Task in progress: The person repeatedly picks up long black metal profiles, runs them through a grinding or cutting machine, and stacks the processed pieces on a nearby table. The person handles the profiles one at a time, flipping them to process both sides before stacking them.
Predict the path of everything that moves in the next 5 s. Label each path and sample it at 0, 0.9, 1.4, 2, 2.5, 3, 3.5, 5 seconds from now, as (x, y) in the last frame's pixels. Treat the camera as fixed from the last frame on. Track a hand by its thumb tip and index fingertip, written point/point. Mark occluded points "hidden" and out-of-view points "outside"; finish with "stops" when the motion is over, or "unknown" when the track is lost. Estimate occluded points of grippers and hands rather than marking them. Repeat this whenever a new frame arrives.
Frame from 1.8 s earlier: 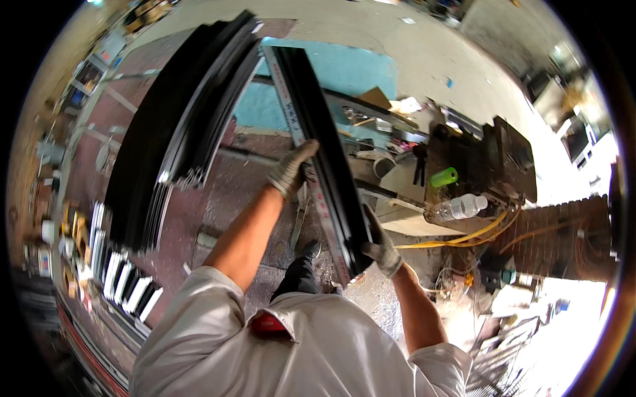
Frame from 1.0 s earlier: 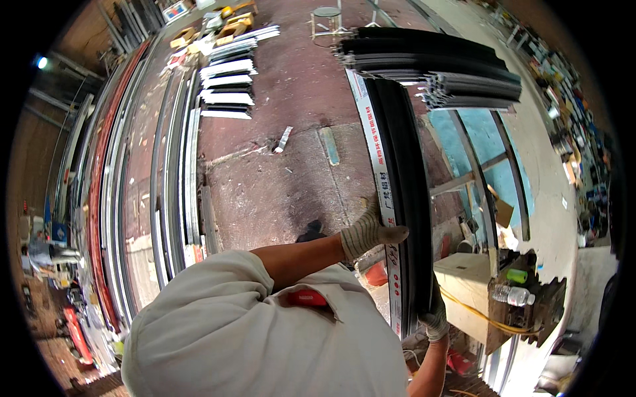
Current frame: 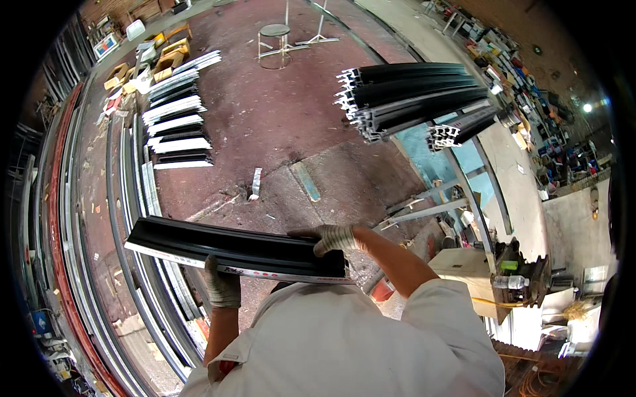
bundle of black metal profiles with white label strip: (238, 252) (189, 182) (165, 142) (176, 110) (193, 60) (191, 35) (200, 26) (181, 30)
left hand: (212, 257)/(219, 242) (163, 183)/(171, 179) (148, 145)/(157, 144) (155, 110)/(162, 110) (179, 58)/(184, 59) (188, 40)/(192, 43) (192, 30)/(196, 34) (175, 34)/(179, 37)
right hand: (324, 258)/(293, 235) (240, 140)/(222, 149) (202, 113)/(196, 121) (204, 80)/(197, 90) (226, 39)/(218, 49) (222, 17)/(218, 27) (223, 10)/(221, 19) (196, 17)/(194, 25)

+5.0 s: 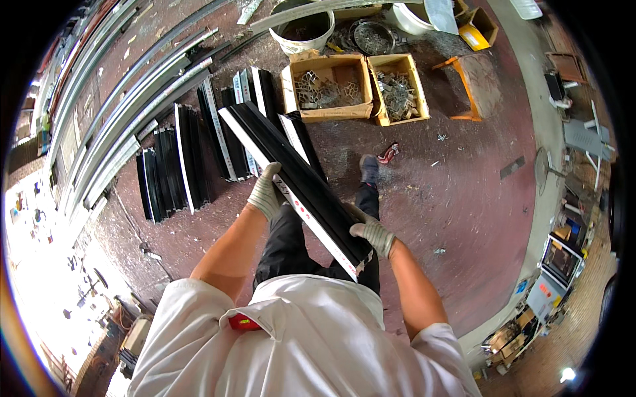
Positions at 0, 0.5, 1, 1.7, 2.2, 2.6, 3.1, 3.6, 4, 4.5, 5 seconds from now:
bundle of black metal profiles with white label strip: (296, 185) (331, 135) (326, 101) (328, 92) (316, 84) stops
left hand: (279, 164)/(289, 166) (309, 120)/(313, 121) (310, 85)/(313, 85) (328, 95)/(321, 104) (325, 198)/(324, 204) (296, 196)/(299, 196) (185, 277)/(191, 274) (244, 316)/(250, 312) (209, 319)/(213, 315) (165, 313)/(168, 311) (138, 315)/(142, 313)
right hand: (351, 232)/(346, 207) (378, 159)/(370, 145) (365, 120)/(360, 107) (387, 130)/(389, 127) (397, 157)/(397, 158) (308, 128)/(309, 126) (228, 246)/(231, 238) (183, 210)/(188, 208) (175, 210)/(182, 212) (114, 258)/(118, 255) (113, 247)/(117, 247)

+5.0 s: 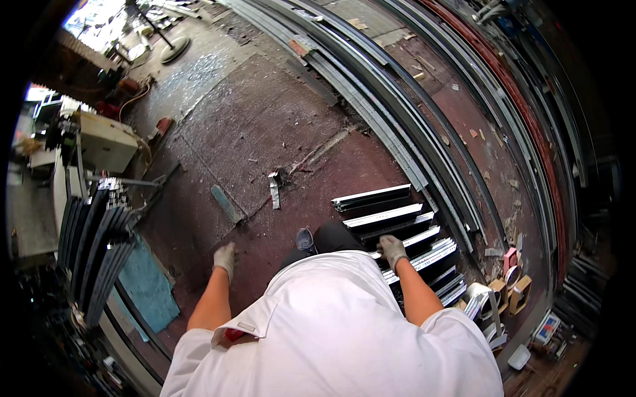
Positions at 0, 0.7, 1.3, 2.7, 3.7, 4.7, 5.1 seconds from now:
left hand: (233, 244)/(237, 248) (253, 156)/(254, 162) (327, 66)/(324, 72) (428, 9)/(424, 13) outside outside outside
right hand: (382, 238)/(379, 241) (391, 150)/(388, 153) (420, 145)/(417, 149) (474, 52)/(472, 53) (468, 36)/(466, 39) outside outside

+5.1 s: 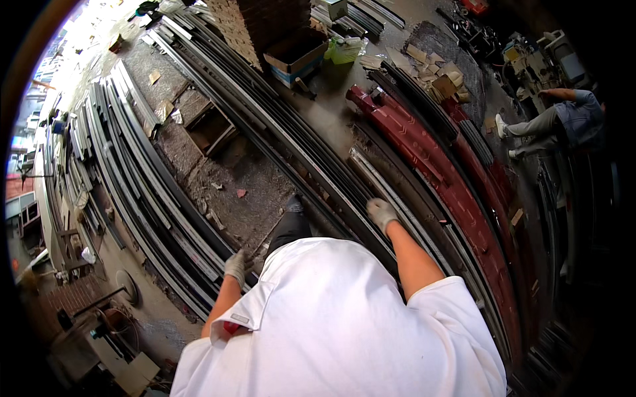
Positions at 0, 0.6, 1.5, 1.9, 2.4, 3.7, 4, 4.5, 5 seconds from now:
left hand: (242, 251)/(245, 254) (246, 132)/(247, 137) (331, 18)/(328, 23) (334, 20)/(330, 25) outside outside outside outside outside
right hand: (366, 202)/(364, 203) (374, 171)/(372, 174) (402, 89)/(399, 90) (409, 109)/(403, 111) (440, 11)/(438, 13) (449, 33)/(447, 34) (448, 9)/(447, 13) outside outside

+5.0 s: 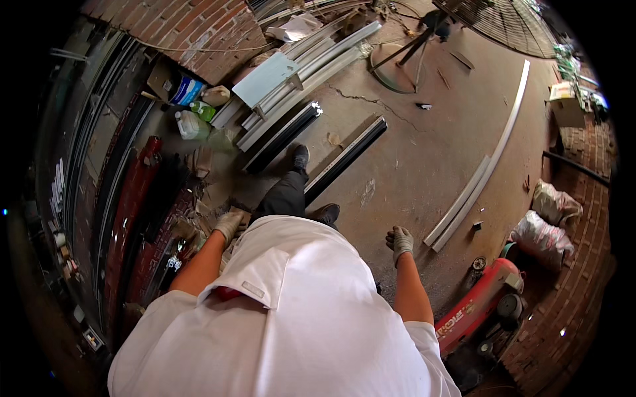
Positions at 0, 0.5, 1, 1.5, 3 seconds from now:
left hand: (242, 211)/(244, 214) (279, 139)/(282, 145) (323, 160)/(326, 164) (331, 143)/(335, 145) (283, 127)/(292, 127)
right hand: (396, 226)/(393, 226) (386, 158)/(384, 160) (335, 109)/(338, 116) (318, 101)/(326, 109) (322, 104)/(323, 106)

